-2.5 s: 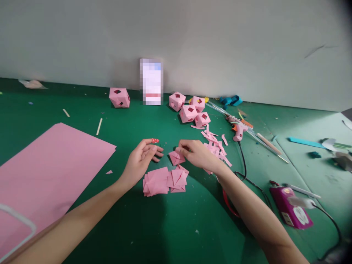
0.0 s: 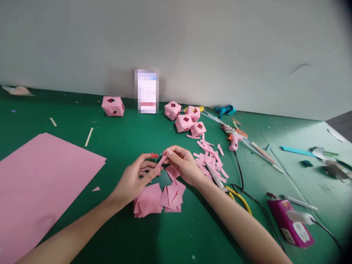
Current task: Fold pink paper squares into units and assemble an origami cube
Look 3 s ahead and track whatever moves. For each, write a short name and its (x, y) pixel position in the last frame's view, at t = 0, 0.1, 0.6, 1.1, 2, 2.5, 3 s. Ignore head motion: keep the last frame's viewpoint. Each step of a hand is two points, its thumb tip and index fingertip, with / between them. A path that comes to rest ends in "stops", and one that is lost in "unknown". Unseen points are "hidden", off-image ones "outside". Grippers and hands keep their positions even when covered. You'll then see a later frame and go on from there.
pink paper square: (161, 162) (159, 160) (160, 162) (156, 164) (153, 167) (152, 171) (152, 171)
left hand: (159, 166)/(156, 158) (160, 167)/(155, 158) (158, 163)/(154, 155) (148, 158)/(151, 155) (154, 161)/(149, 154) (157, 165)/(151, 156) (158, 167)/(152, 157)
right hand: (167, 151)/(165, 153) (163, 155)/(162, 151) (160, 163)/(161, 151) (161, 161)/(161, 151) (163, 160)/(162, 164) (160, 175)/(160, 166) (158, 180)/(162, 171)

